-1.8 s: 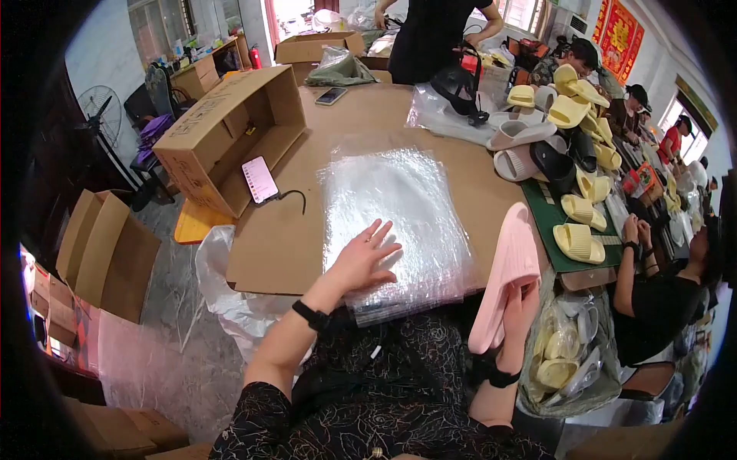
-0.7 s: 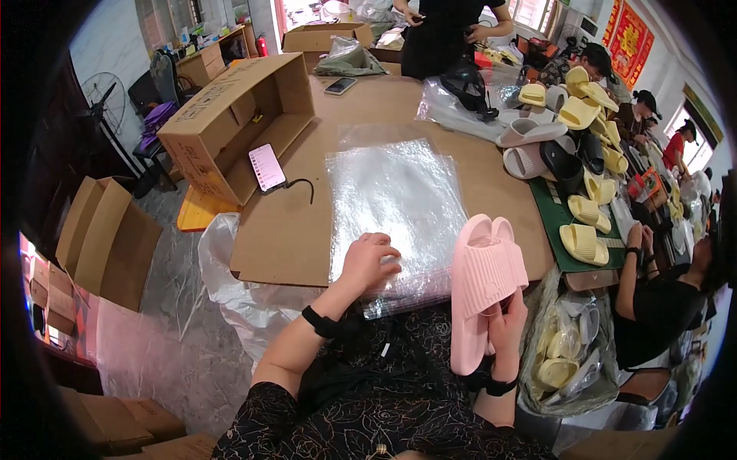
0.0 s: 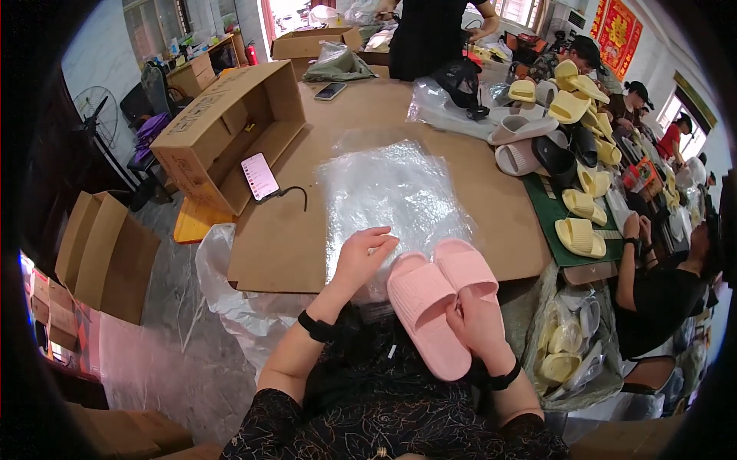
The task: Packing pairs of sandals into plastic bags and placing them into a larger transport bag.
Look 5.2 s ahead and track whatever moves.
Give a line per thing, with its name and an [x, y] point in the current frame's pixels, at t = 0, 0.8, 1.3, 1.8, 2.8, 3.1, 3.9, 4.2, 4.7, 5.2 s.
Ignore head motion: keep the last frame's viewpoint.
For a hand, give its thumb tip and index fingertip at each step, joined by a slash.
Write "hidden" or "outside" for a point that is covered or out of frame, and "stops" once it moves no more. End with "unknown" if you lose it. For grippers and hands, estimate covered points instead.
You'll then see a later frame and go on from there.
pair of pink sandals: [443, 301] [433, 230] [424, 232] [455, 236] [589, 327] [588, 319] stops
pair of yellow sandals: [583, 223] [583, 223] [583, 223] [583, 223] [583, 223] [583, 223] [514, 223] [520, 231] [513, 225] [485, 235]
clear plastic bag: [394, 219] [421, 237] [419, 243] [453, 245] [587, 334] [585, 326] stops
left hand: [393, 243]/[394, 238] [407, 288]/[418, 275] [375, 259]/[368, 233] [366, 260]/[356, 228] [371, 266]/[357, 233] [376, 266]/[362, 232] [383, 267]/[366, 233] [384, 267]/[367, 233] [385, 266]/[368, 234] [380, 278]/[378, 245]
right hand: [450, 307]/[460, 302] [420, 263]/[430, 245] [424, 224]/[438, 227] [458, 233]/[461, 230] [575, 312]/[575, 315] [592, 267]/[604, 265] [483, 230]/[491, 222] [496, 230]/[499, 226] [516, 227]/[523, 227] [496, 237]/[501, 241]

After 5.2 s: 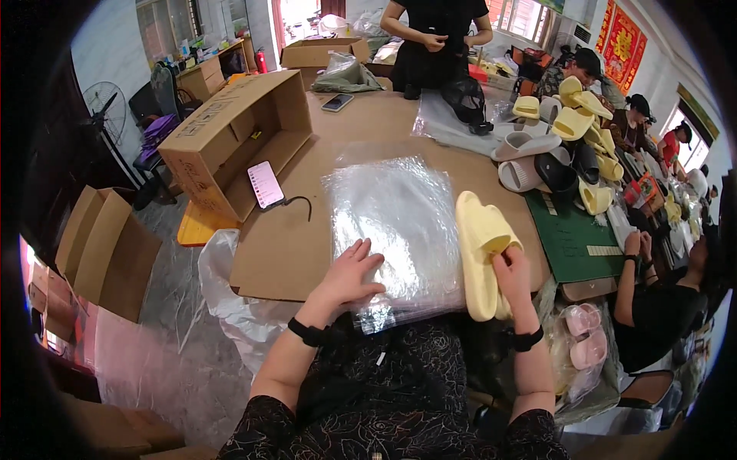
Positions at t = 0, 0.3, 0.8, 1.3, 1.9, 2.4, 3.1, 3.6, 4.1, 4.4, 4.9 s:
pair of yellow sandals: [486, 251] [492, 269] [498, 299] [450, 306] [440, 290] [432, 238] [434, 239] [509, 275] [600, 341] [567, 351] [574, 346]
clear plastic bag: [394, 239] [395, 239] [396, 236] [395, 230] [415, 235] [418, 238] [422, 246] [491, 279] [596, 345] [562, 355] [573, 351]
left hand: [381, 290]/[381, 258] [388, 294]/[391, 274] [390, 257]/[390, 257] [398, 259]/[400, 257] [423, 287]/[431, 276] [419, 308]/[431, 287] [372, 273]/[369, 247] stops
right hand: [496, 254]/[501, 257] [501, 271]/[502, 269] [509, 303]/[514, 292] [456, 317]/[463, 313] [437, 297]/[443, 294] [416, 266]/[430, 244] [417, 233]/[430, 238] [476, 271]/[481, 269] [603, 343]/[608, 345] [548, 373]/[554, 369] [543, 365]/[547, 363]

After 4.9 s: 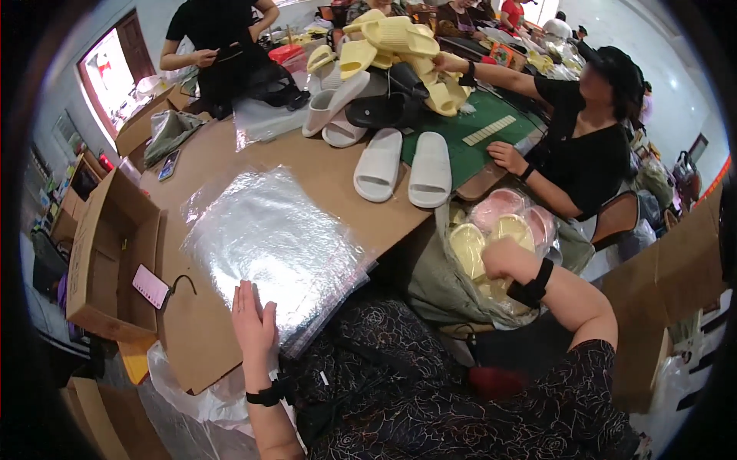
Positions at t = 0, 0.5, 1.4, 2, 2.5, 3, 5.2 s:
pair of yellow sandals: [493, 253] [486, 270] stops
pair of white sandals: [403, 168] [397, 190] [312, 182] [295, 233] [397, 197] [421, 244] [281, 258]
clear plastic bag: [495, 259] [485, 274] stops
clear plastic bag: [274, 251] [274, 251] [274, 251] [274, 251] [275, 254] [276, 252] [281, 270]
left hand: [269, 306]/[246, 285] [276, 306]/[251, 285] [278, 301]/[253, 283] [280, 301]/[255, 283] [298, 319]/[270, 284] [294, 318]/[275, 281] [265, 298]/[246, 280]
right hand: [490, 272]/[494, 267] [415, 185]/[409, 161] [322, 159]/[315, 169] [295, 226]/[293, 217] [392, 202]/[385, 186] [421, 241]/[416, 224] [302, 264]/[313, 261]

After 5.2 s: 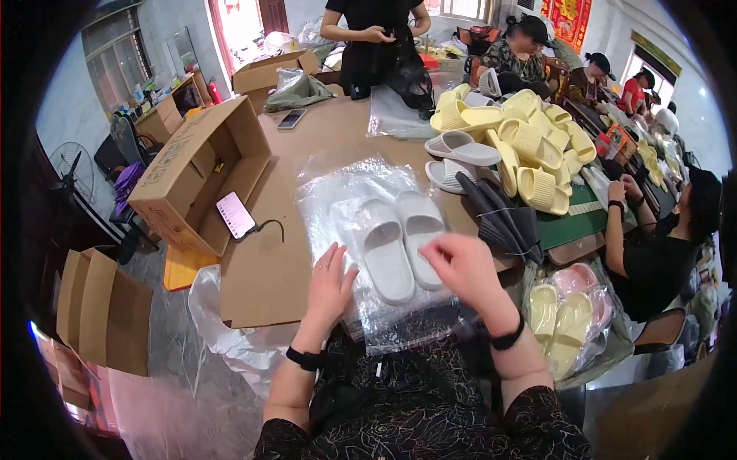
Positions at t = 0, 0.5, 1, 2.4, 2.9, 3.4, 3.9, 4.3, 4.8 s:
pair of white sandals: [403, 245] [401, 248] [609, 258] [601, 309] stops
pair of black sandals: [503, 220] [503, 220] [503, 220] [504, 221] [498, 220] [486, 250] [499, 255] [498, 259] [499, 262]
clear plastic bag: [397, 255] [399, 251] [606, 269] [602, 314] stops
left hand: [358, 272]/[347, 249] [349, 277]/[336, 246] [354, 279]/[341, 248] [362, 279]/[345, 249] [377, 274]/[357, 247] [369, 280]/[348, 248] [372, 276]/[351, 247] [298, 226]/[261, 206] [263, 222]/[227, 201]
right hand: [421, 258]/[428, 260] [395, 229]/[402, 229] [609, 254]/[605, 256] [532, 240]/[536, 223] [505, 200]/[511, 184] [499, 228]/[489, 216] [519, 246]/[508, 241] [506, 252]/[506, 242] [508, 257]/[509, 245]

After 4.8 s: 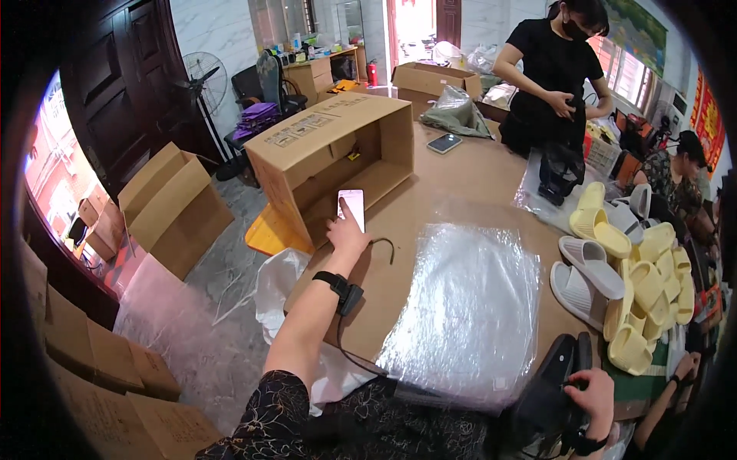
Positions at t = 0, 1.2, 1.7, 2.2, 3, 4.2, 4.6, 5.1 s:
pair of black sandals: [556, 389] [548, 392] [536, 354] [523, 348] [495, 367] [481, 374] [526, 332] [526, 340]
phone with pink screen: [351, 212] [375, 179] stops
left hand: [366, 235]/[339, 197] [421, 396]/[445, 365] [427, 389]/[447, 359] [428, 387]/[447, 358] [426, 386]/[443, 355] [427, 387]/[445, 357] [428, 387]/[447, 358] [425, 382]/[440, 349]
right hand: [567, 391]/[575, 380] [554, 412]/[567, 393] [574, 351]/[563, 351] [523, 382]/[544, 347] [500, 390]/[524, 357] [503, 399]/[510, 383] [545, 334]/[555, 340] [535, 341]/[544, 349]

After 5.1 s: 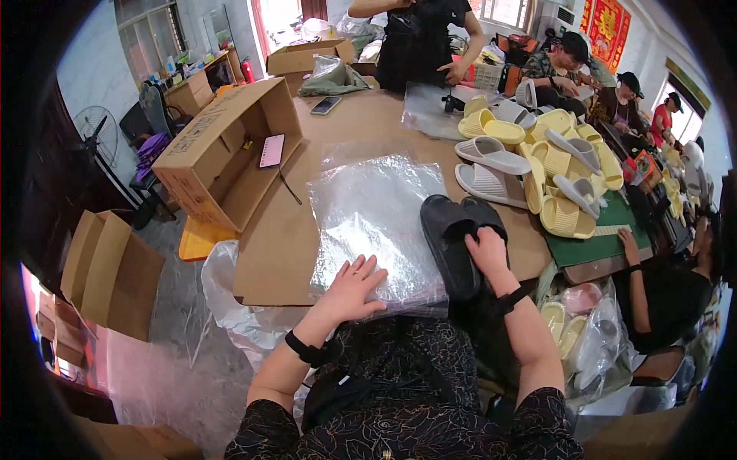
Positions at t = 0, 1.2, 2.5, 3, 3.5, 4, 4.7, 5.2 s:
pair of black sandals: [462, 243] [446, 306] [406, 252] [395, 235] [397, 237] [378, 225] [274, 237] [274, 236]
clear plastic bag: [380, 232] [385, 232] [399, 234] [398, 244] [398, 245] [381, 237] [272, 245] [273, 244]
left hand: [383, 306]/[382, 272] [383, 260]/[387, 248] [399, 290]/[415, 273] [370, 294]/[378, 274] [413, 226]/[391, 227] [374, 207]/[363, 210] [275, 228]/[254, 218] [394, 300]/[389, 268]
right hand: [466, 235]/[479, 240] [448, 313]/[460, 309] [399, 260]/[406, 259] [386, 273]/[392, 242] [462, 256]/[458, 246] [453, 257]/[451, 247] [430, 275]/[433, 250] [496, 189]/[510, 185]

